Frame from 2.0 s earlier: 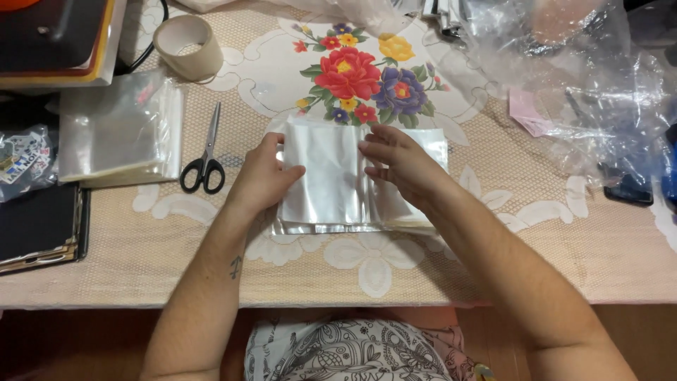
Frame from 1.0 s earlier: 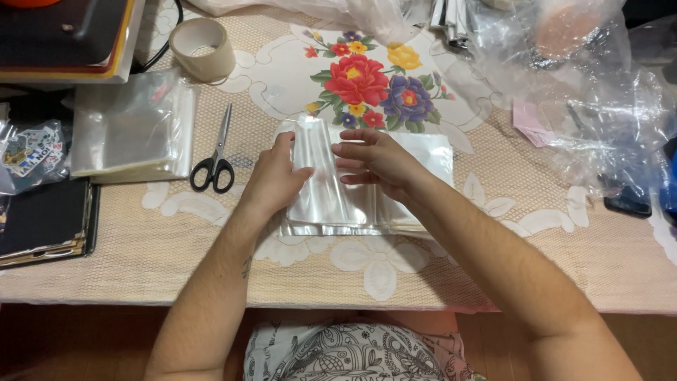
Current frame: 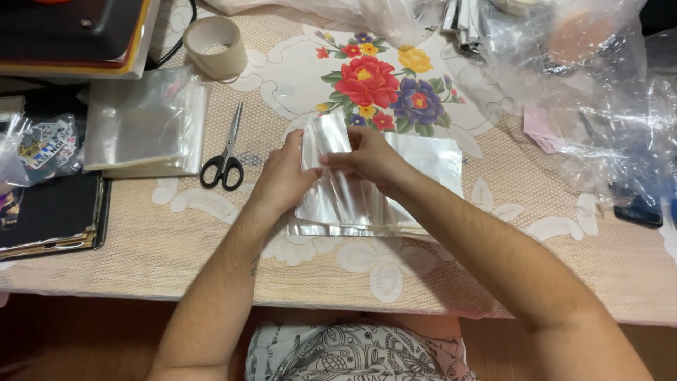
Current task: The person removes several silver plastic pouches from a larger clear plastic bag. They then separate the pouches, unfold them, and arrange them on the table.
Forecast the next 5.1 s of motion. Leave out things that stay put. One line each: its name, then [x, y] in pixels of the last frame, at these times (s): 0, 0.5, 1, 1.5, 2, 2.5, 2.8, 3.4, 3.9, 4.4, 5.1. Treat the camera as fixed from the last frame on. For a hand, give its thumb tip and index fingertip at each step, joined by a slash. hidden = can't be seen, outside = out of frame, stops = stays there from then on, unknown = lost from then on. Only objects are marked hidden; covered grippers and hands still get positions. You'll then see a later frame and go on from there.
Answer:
clear silvery plastic pouches: [336, 169] [355, 171] [385, 155] [399, 163] [406, 158] [404, 160] [383, 151] [389, 146] [399, 149] [379, 178] [364, 161]
left hand: [326, 177]/[306, 136] [352, 162]/[305, 101] [359, 169]/[361, 170] [390, 153]/[383, 164] [408, 152]/[360, 93] [397, 156]/[403, 160] [384, 138]/[385, 141] [408, 160]/[397, 157] [325, 127]/[313, 122] [310, 173]/[299, 168] [363, 160]/[337, 158]
right hand: [319, 161]/[328, 148] [373, 161]/[373, 156] [412, 140]/[419, 121] [399, 158]/[384, 149] [405, 161]/[403, 160] [429, 138]/[421, 137] [407, 152]/[427, 118] [403, 161]/[393, 142] [488, 129]/[473, 122] [441, 192]/[451, 169] [413, 192]/[415, 160]

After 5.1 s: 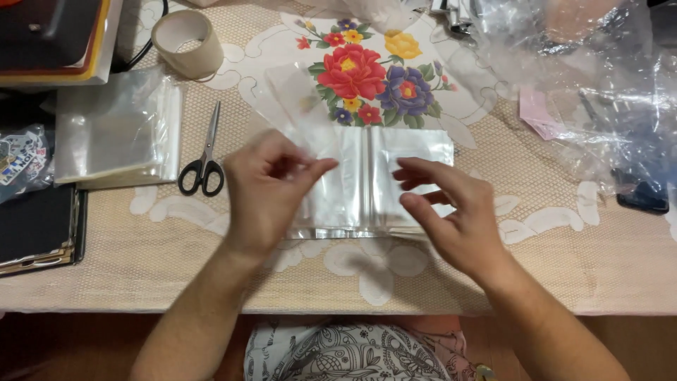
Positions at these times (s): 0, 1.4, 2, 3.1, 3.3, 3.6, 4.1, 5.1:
clear silvery plastic pouches: [344, 164] [367, 179] [368, 178] stops
left hand: [343, 164]/[315, 162] [298, 173]/[275, 133] [428, 224]/[420, 199] [415, 212]/[415, 201] [423, 221]/[417, 202] [411, 201]/[418, 194] [400, 195]/[419, 180] [419, 206]/[418, 196]
right hand: [396, 196]/[399, 161] [438, 167]/[452, 134] [440, 163]/[442, 144] [451, 215]/[442, 214] [448, 213]/[448, 204] [442, 189]/[448, 177] [455, 232]/[444, 218] [447, 189]/[443, 185]

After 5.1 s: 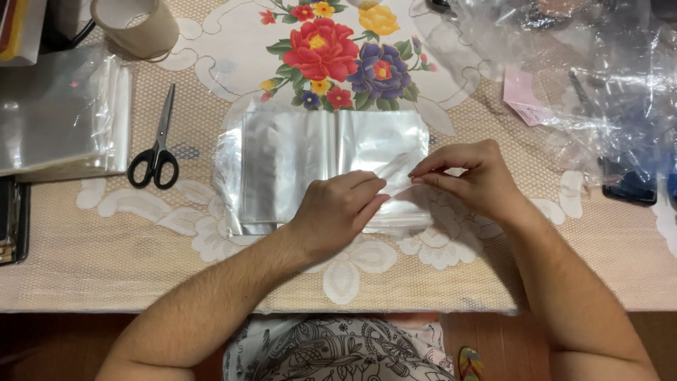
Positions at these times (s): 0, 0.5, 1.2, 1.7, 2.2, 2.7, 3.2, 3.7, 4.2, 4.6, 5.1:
left hand: [385, 197]/[385, 185] [372, 185]/[374, 186] [372, 183]/[387, 172] [373, 185]/[376, 182] [366, 180]/[382, 172] [358, 178]/[363, 179] [373, 186]/[377, 182] [378, 195]/[377, 175] [369, 199]/[392, 192] [363, 183]/[386, 179] [380, 192]/[380, 193]
right hand: [416, 178]/[411, 173] [420, 171]/[427, 145] [410, 157]/[406, 157] [417, 230]/[405, 189] [414, 194]/[413, 187] [405, 176]/[406, 174] [408, 158]/[400, 156] [406, 152]/[402, 151] [406, 157]/[411, 143] [418, 214]/[409, 208] [404, 175]/[400, 169]

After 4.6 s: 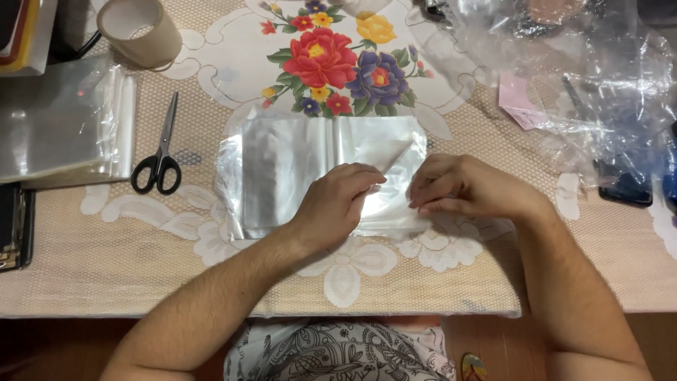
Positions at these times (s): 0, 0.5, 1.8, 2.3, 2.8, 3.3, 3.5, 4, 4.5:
left hand: [362, 186]/[385, 182] [379, 195]/[379, 196] [376, 192]/[381, 188] [373, 196]/[373, 189] [369, 184]/[386, 175] [372, 192]/[376, 186] [369, 185]/[370, 171] [383, 192]/[384, 183] [377, 187]/[383, 184]
right hand: [416, 216]/[408, 210] [403, 178]/[398, 172] [402, 177]/[416, 173] [402, 177]/[410, 157] [404, 172]/[410, 158] [399, 179]/[406, 162] [401, 177]/[405, 169] [402, 169]/[398, 171] [406, 164]/[400, 168]

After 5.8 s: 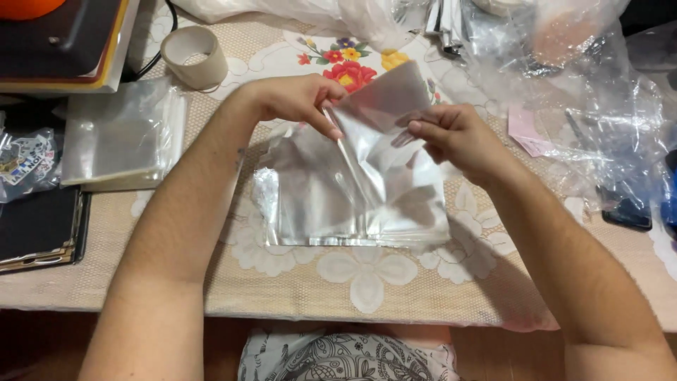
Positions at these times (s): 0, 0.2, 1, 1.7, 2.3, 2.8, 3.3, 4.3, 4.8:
clear silvery plastic pouches: [360, 143] [356, 108] [357, 87] stops
left hand: [340, 141]/[325, 114] [307, 126]/[320, 112] [292, 55]/[281, 32] [412, 233]/[405, 217] [399, 202]/[394, 204] [412, 218]/[414, 204] [395, 195]/[400, 191] [399, 196]/[400, 196] [400, 195]/[411, 191]
right hand: [411, 128]/[398, 131] [419, 86]/[405, 89] [403, 84]/[422, 75] [439, 226]/[432, 220] [430, 221]/[435, 198] [429, 199]/[429, 195] [427, 212]/[439, 175] [428, 208]/[430, 190] [426, 186]/[427, 181]

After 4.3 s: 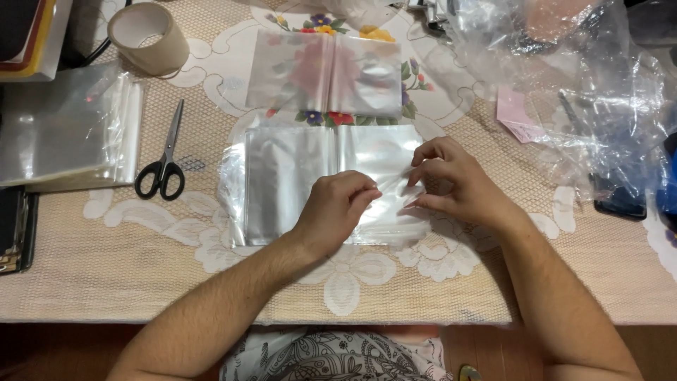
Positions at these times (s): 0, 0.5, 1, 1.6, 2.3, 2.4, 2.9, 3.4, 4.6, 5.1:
left hand: [377, 191]/[379, 190] [378, 190]/[390, 185] [379, 198]/[378, 199] [385, 197]/[389, 188] [378, 188]/[377, 195] [375, 185]/[372, 193] [370, 190]/[390, 181] [384, 198]/[382, 198] [388, 200]/[385, 190] [361, 175]/[365, 174]
right hand: [409, 202]/[411, 183] [407, 178]/[408, 173] [405, 170]/[413, 166] [413, 207]/[410, 199] [414, 204]/[424, 169] [418, 231]/[412, 201] [416, 222]/[407, 208] [407, 178]/[403, 176] [406, 177]/[401, 180] [417, 219]/[406, 193]

